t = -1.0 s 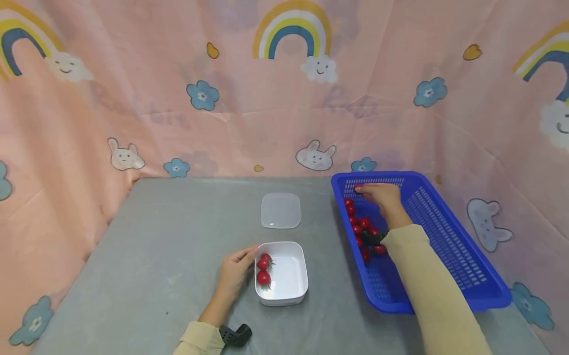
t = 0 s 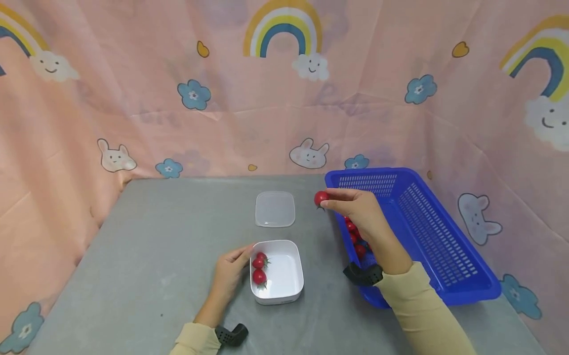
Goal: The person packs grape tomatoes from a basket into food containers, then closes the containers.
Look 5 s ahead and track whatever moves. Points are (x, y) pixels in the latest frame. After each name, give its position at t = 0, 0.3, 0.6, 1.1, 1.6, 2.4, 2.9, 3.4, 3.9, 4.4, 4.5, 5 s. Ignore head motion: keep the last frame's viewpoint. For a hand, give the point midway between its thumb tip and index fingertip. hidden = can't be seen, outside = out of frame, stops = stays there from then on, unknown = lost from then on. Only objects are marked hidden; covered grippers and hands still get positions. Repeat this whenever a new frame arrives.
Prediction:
red grape tomato: (321, 198) (311, 209) (300, 217) (283, 237) (267, 253) (269, 259) (271, 260) (282, 261) stops
right hand: (331, 195) (320, 206) (310, 215) (293, 233) (276, 250) (276, 261) (275, 258) (299, 209) (332, 178) (347, 179) (349, 179) (355, 186)

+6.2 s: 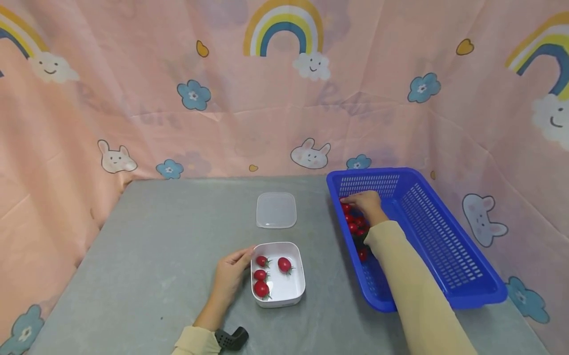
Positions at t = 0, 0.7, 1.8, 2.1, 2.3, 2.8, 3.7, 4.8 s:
red grape tomato: (345, 201) (346, 180) (318, 183) (309, 193) (303, 203) (290, 237) (265, 258) (266, 264)
right hand: (353, 199) (358, 176) (329, 180) (320, 189) (314, 200) (301, 232) (274, 255) (274, 256)

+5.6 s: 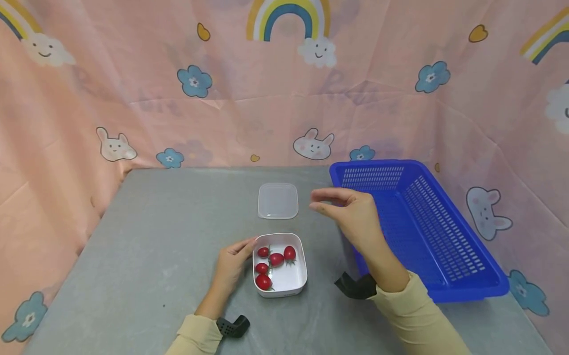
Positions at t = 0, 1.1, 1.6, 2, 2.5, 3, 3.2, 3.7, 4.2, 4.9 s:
red grape tomato: (349, 200) (349, 200) (349, 200) (349, 200) (349, 200) (350, 200) (350, 199) (353, 187) (354, 173) (326, 188)
right hand: (319, 198) (361, 177) (363, 182) (360, 186) (359, 192) (355, 197) (354, 198) (361, 182) (363, 168) (336, 183)

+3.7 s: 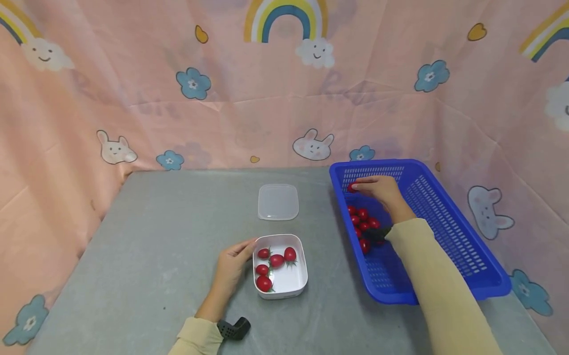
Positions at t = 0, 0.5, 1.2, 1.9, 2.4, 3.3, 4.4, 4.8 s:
red grape tomato: (353, 187) (353, 173) (325, 189) (307, 207) (301, 213) (293, 227) (267, 251) (266, 253)
right hand: (361, 183) (362, 168) (336, 184) (318, 201) (314, 207) (303, 222) (275, 246) (274, 249)

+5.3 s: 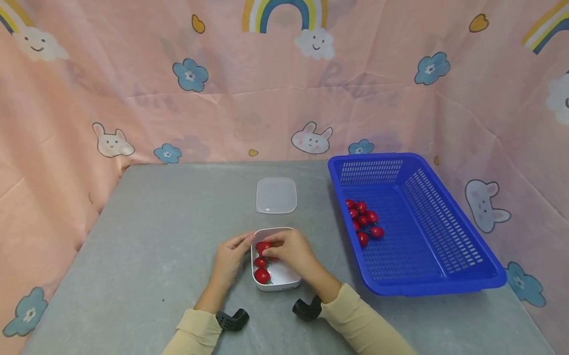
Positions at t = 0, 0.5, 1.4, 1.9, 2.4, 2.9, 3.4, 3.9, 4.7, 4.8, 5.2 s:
red grape tomato: (361, 207) (361, 207) (361, 207) (361, 207) (361, 207) (361, 207) (362, 208) (363, 196) (354, 188) (352, 189) (335, 194)
right hand: (272, 247) (281, 234) (357, 183) (366, 183) (370, 191) (370, 200) (367, 204) (369, 193) (362, 183) (360, 183) (344, 188)

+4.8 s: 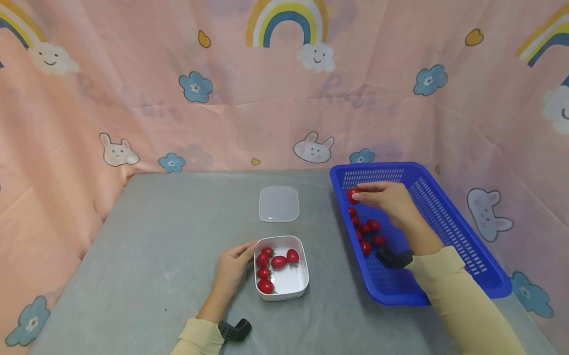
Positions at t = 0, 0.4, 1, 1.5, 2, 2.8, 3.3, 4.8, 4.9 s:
red grape tomato: (354, 196) (337, 201) (319, 210) (309, 214) (293, 231) (280, 246) (278, 250) (282, 253) (282, 253)
right hand: (362, 190) (346, 196) (328, 205) (320, 209) (302, 226) (287, 242) (284, 247) (335, 194) (342, 191)

